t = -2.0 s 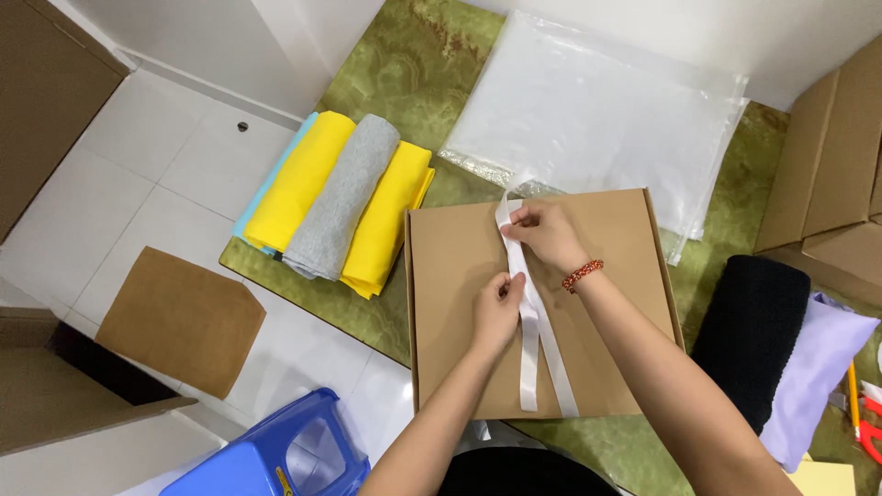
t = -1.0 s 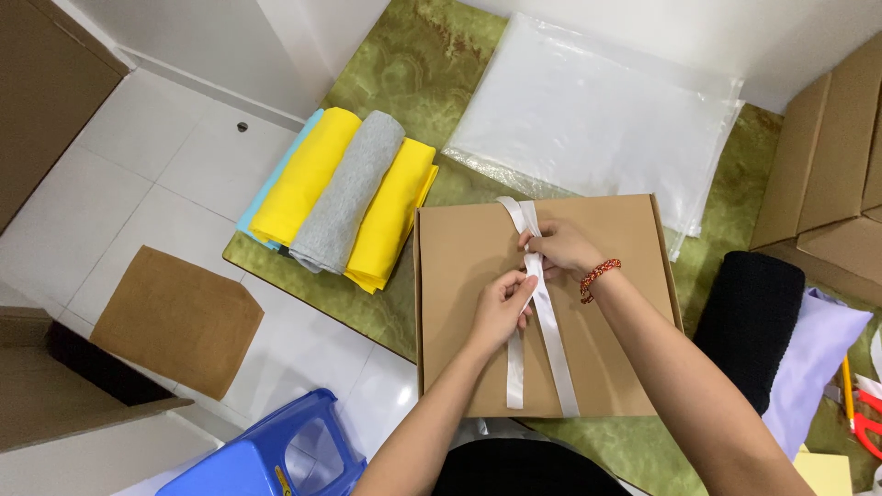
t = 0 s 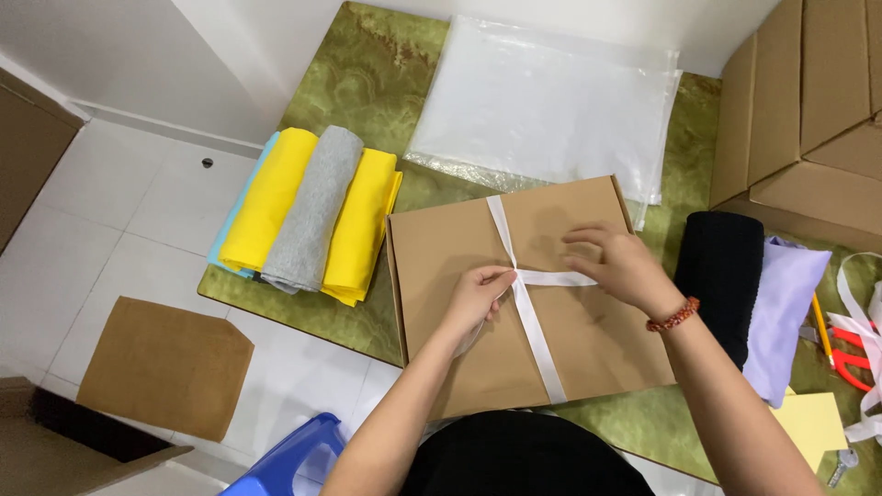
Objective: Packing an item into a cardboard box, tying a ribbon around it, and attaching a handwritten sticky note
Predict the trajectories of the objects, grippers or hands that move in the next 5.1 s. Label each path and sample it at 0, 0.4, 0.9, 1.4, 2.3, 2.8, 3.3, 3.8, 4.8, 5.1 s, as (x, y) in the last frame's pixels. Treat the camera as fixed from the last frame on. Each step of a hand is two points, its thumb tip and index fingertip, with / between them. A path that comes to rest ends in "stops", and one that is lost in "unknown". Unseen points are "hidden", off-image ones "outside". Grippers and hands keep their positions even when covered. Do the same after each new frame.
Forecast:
white satin ribbon: (520, 277) (518, 280) (520, 290) (525, 285) (512, 290) (511, 292) (518, 294) (525, 286) stops
left hand: (515, 276)/(515, 271) (512, 279)/(511, 276) (498, 295)/(494, 299) (498, 291)/(492, 297) (483, 293)/(477, 298) (499, 277)/(496, 286) (522, 274)/(525, 283) (524, 284)/(528, 281) (518, 290)/(521, 279) (521, 292)/(517, 277)
right hand: (564, 264)/(561, 240) (530, 286)/(529, 282) (563, 302)/(565, 306) (568, 286)/(574, 287) (544, 295)/(554, 308) (536, 312)/(550, 315) (538, 303)/(546, 315) (550, 277)/(542, 285) (531, 296)/(536, 275) (528, 292)/(544, 275)

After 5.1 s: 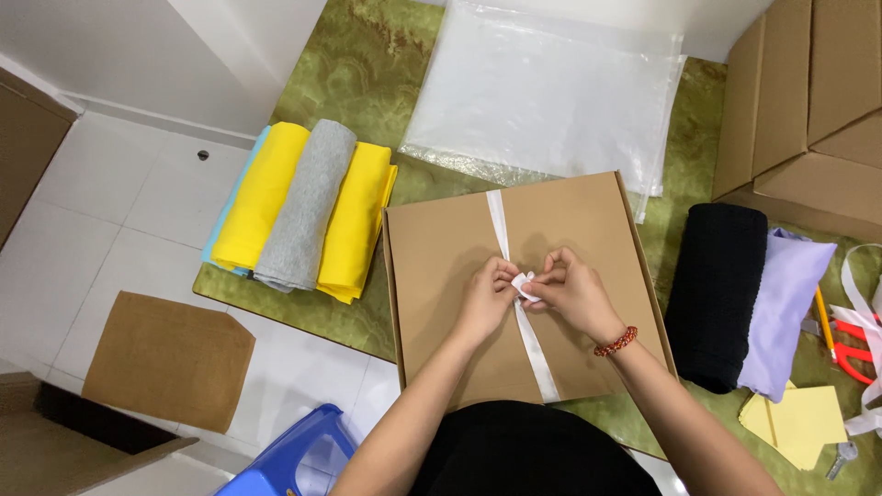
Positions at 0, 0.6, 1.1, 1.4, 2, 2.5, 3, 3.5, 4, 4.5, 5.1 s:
white satin ribbon: (522, 285) (518, 284) (520, 279) (518, 282) (518, 295) (522, 297) (523, 301) (526, 302) (526, 303) (521, 302) (518, 300)
left hand: (519, 287)/(515, 272) (522, 275)/(522, 255) (517, 269)/(525, 256) (520, 270)/(527, 257) (516, 283)/(533, 274) (520, 291)/(538, 281) (522, 297)/(537, 289) (519, 294)/(533, 283) (519, 294)/(535, 284) (518, 294)/(533, 286) (513, 293)/(523, 285)
right hand: (526, 288)/(542, 270) (517, 283)/(540, 266) (522, 288)/(550, 273) (521, 288)/(546, 271) (523, 295)/(518, 281) (529, 296)/(530, 281) (528, 319)/(527, 302) (532, 318)/(529, 306) (532, 318)/(525, 308) (529, 311)/(527, 307) (520, 301)/(526, 293)

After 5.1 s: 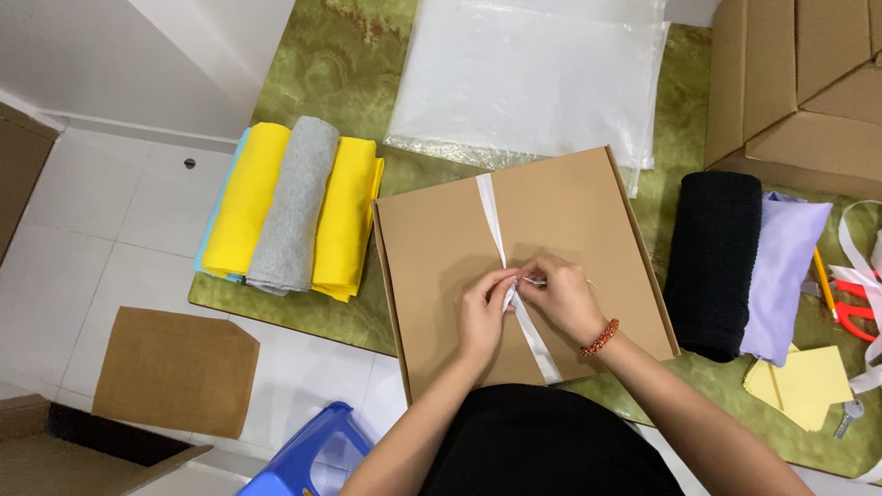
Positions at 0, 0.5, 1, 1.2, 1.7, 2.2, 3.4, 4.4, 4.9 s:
left hand: (510, 278)/(519, 269) (511, 281)/(512, 275) (509, 284)/(505, 290) (508, 281)/(506, 291) (509, 283)/(507, 295) (509, 285)/(505, 290) (488, 282)/(485, 286) (481, 281)/(488, 272) (517, 311)/(518, 307)
right hand: (518, 286)/(523, 277) (519, 279)/(524, 279) (516, 288)/(523, 283) (533, 275)/(530, 269) (515, 276)/(510, 274) (522, 273)/(518, 274) (538, 261)/(539, 260) (523, 278)/(520, 263) (523, 276)/(530, 259)

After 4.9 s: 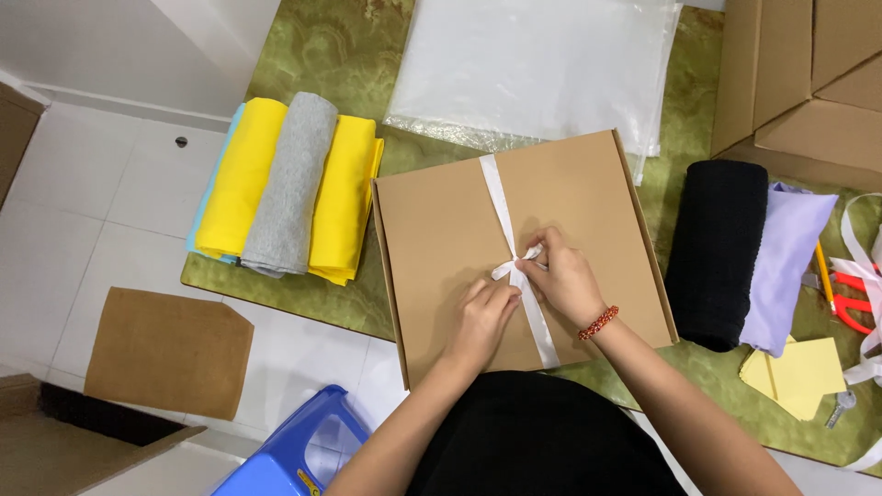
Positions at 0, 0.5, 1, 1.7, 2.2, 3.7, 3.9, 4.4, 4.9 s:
flat brown cardboard box: (518, 256) (518, 256) (518, 256) (518, 256) (518, 256) (530, 273) (524, 267) (516, 263) (513, 261)
left hand: (518, 300)/(519, 296) (501, 274)/(500, 272) (491, 266)/(490, 265) (471, 257)/(462, 254) (497, 271)/(485, 252) (554, 371)/(562, 331) (544, 364)/(558, 328) (535, 362)/(552, 329) (540, 347)/(562, 334)
right hand: (525, 265)/(532, 248) (533, 253)/(536, 249) (539, 248)/(540, 244) (546, 278)/(554, 256) (586, 297)/(599, 274) (627, 320)/(650, 293) (633, 302)/(633, 297) (653, 285)/(644, 282) (648, 283)/(639, 281)

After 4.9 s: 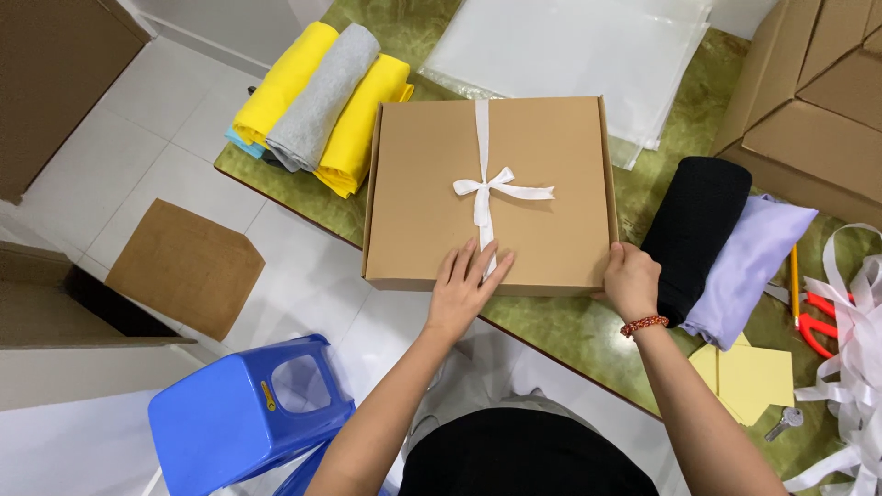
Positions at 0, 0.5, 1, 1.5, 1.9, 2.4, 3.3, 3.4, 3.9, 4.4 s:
left hand: (493, 272)/(513, 255) (492, 299)/(490, 251) (481, 297)/(492, 257) (473, 295)/(494, 247) (473, 290)/(488, 241) (471, 285)/(483, 235) (498, 267)/(482, 224) (495, 256)/(484, 219) (659, 308)/(669, 294) (693, 363)/(699, 361)
right hand: (610, 245)/(605, 249) (608, 245)/(603, 247) (598, 257)/(614, 241) (608, 257)/(604, 257) (613, 259)/(606, 261) (612, 258)/(607, 259) (612, 250)/(619, 225) (613, 251)/(625, 222) (769, 348)/(785, 332) (748, 373)/(795, 372)

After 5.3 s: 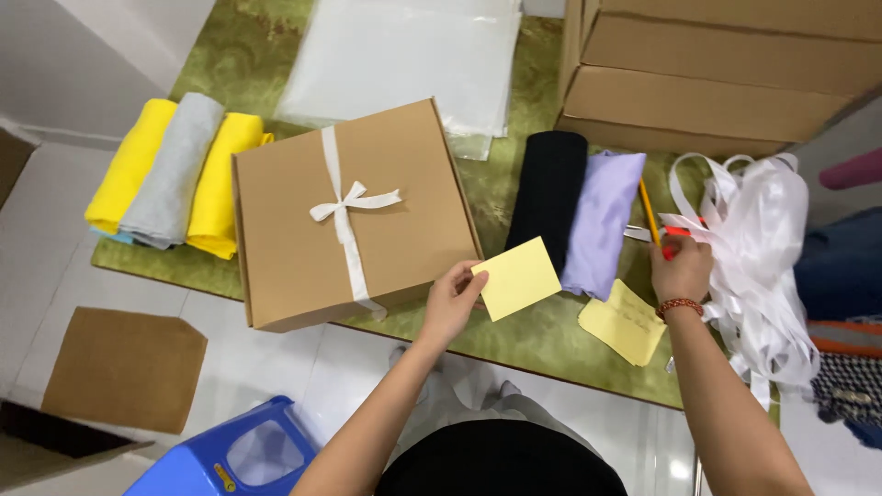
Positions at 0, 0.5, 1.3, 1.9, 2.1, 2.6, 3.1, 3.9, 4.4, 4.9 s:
yellow sticky note: (517, 278) (405, 222) (405, 215) (398, 224) (389, 222) (379, 222) (382, 223) (392, 225) stops
yellow pencil: (649, 214) (644, 205) (485, 187) (450, 187) (447, 204) (454, 207) (454, 206) (460, 199) (461, 201) (455, 195)
left hand: (489, 275)/(488, 266) (374, 223)/(383, 218) (386, 216)/(392, 200) (382, 239)/(388, 213) (372, 233)/(374, 223) (363, 230)/(366, 225) (368, 235)/(374, 228) stops
right hand: (651, 247)/(669, 242) (643, 249)/(628, 263) (498, 175)/(499, 165) (467, 185)/(450, 174) (460, 178)/(443, 196) (472, 178)/(419, 187) (415, 182)/(405, 184) (405, 212)/(412, 224) stops

